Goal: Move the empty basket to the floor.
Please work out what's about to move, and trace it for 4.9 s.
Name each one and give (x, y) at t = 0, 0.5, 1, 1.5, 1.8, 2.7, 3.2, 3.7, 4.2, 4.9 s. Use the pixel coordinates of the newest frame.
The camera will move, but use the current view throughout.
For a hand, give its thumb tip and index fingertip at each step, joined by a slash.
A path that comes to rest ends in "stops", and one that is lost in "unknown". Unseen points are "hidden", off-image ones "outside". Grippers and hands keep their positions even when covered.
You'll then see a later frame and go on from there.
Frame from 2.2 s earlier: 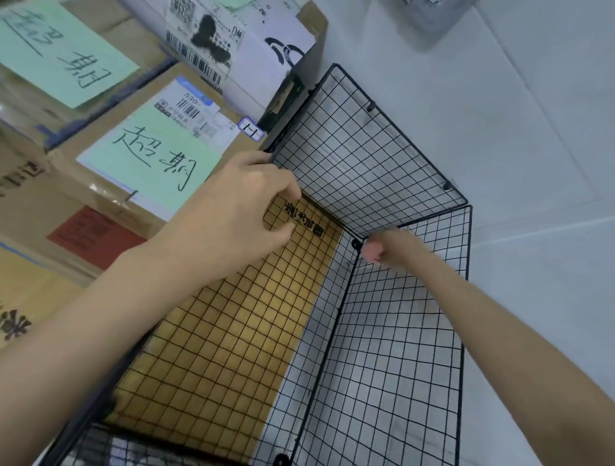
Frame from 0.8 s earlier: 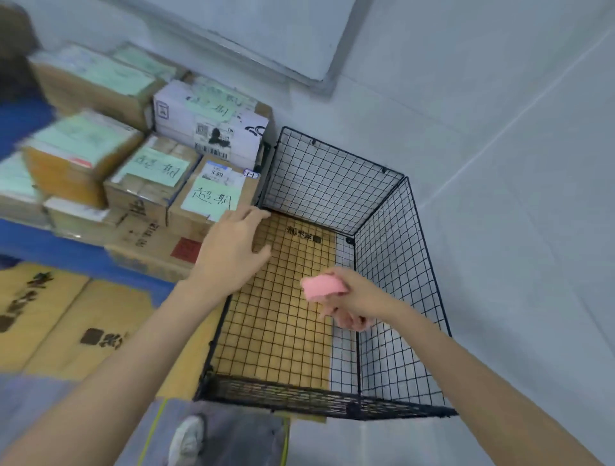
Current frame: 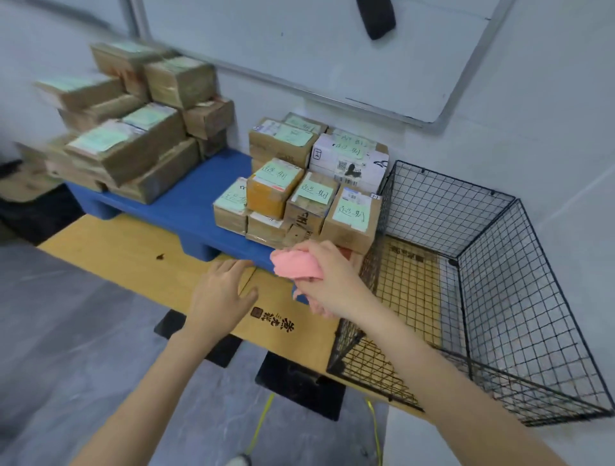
black wire basket: (461, 298) (461, 298) (461, 298) (461, 298) (461, 298) (438, 296) (437, 297) (438, 312) (431, 355) (397, 443)
pink cloth: (298, 269) (269, 316) stops
left hand: (256, 286)/(251, 261) (231, 285)/(234, 262) (338, 262)/(341, 233) (408, 259)/(402, 225) (401, 262)/(394, 227) (390, 263)/(380, 242) (393, 268)/(386, 253) (385, 279)/(381, 264) (349, 306)/(353, 286) (287, 360)/(292, 339)
right hand: (295, 281)/(289, 248) (264, 299)/(274, 268) (421, 251)/(426, 229) (539, 315)/(552, 285) (543, 314)/(550, 290) (531, 305)/(553, 282) (531, 303)/(548, 287) (551, 332)/(564, 319) (565, 449)/(602, 437) outside

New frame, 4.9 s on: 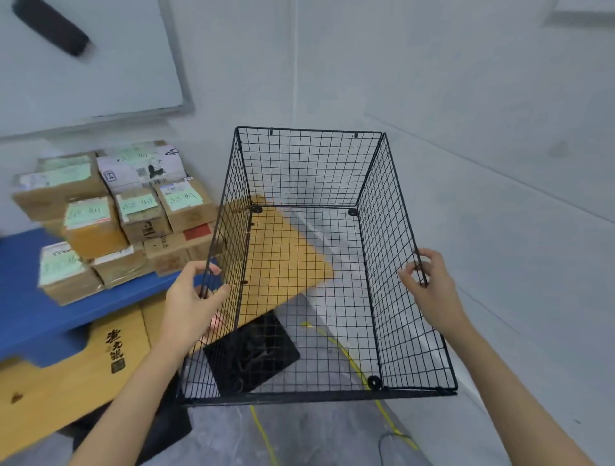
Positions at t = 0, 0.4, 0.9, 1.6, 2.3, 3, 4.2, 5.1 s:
black wire basket: (312, 274) (301, 284) (330, 362) outside hidden hidden hidden hidden
left hand: (226, 282)/(218, 269) (208, 278)/(203, 262) (235, 315)/(236, 295) outside unknown
right hand: (400, 270)/(412, 251) (401, 305)/(424, 284) outside/(511, 465) unknown

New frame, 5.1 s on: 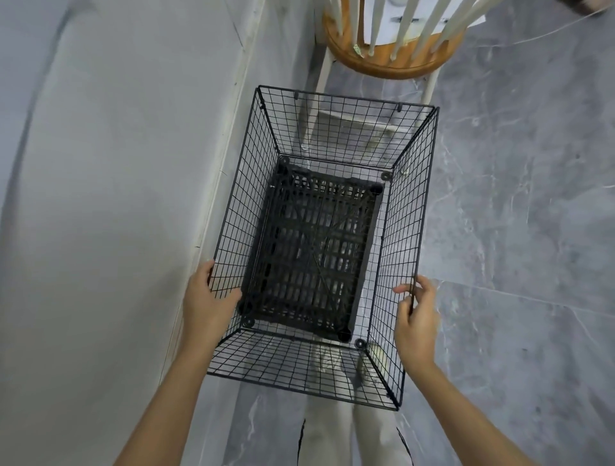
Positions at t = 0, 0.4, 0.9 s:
left hand: (238, 287)/(212, 257) (248, 315)/(238, 285) (248, 367)/(238, 337)
right hand: (407, 299)/(413, 278) (393, 307)/(402, 282) (398, 305)/(404, 279)

